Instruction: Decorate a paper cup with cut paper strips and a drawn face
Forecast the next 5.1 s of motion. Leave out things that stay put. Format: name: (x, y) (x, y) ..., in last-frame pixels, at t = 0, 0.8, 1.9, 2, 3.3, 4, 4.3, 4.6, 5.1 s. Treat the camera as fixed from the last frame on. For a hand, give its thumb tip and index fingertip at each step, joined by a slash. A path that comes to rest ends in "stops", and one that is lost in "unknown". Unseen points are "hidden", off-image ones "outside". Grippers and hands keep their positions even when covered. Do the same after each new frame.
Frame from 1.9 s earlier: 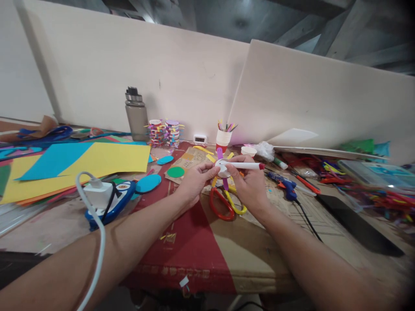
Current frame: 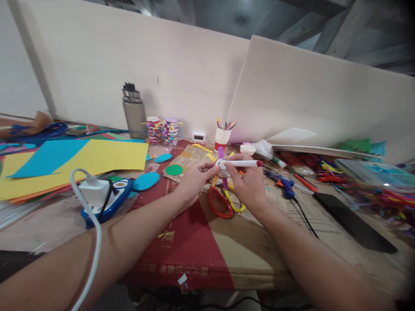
left hand: (225, 168)/(221, 167) (225, 168)/(221, 167) (224, 168)/(224, 164) (224, 168)/(225, 165) (224, 166)/(225, 164) (229, 175)/(228, 162) stops

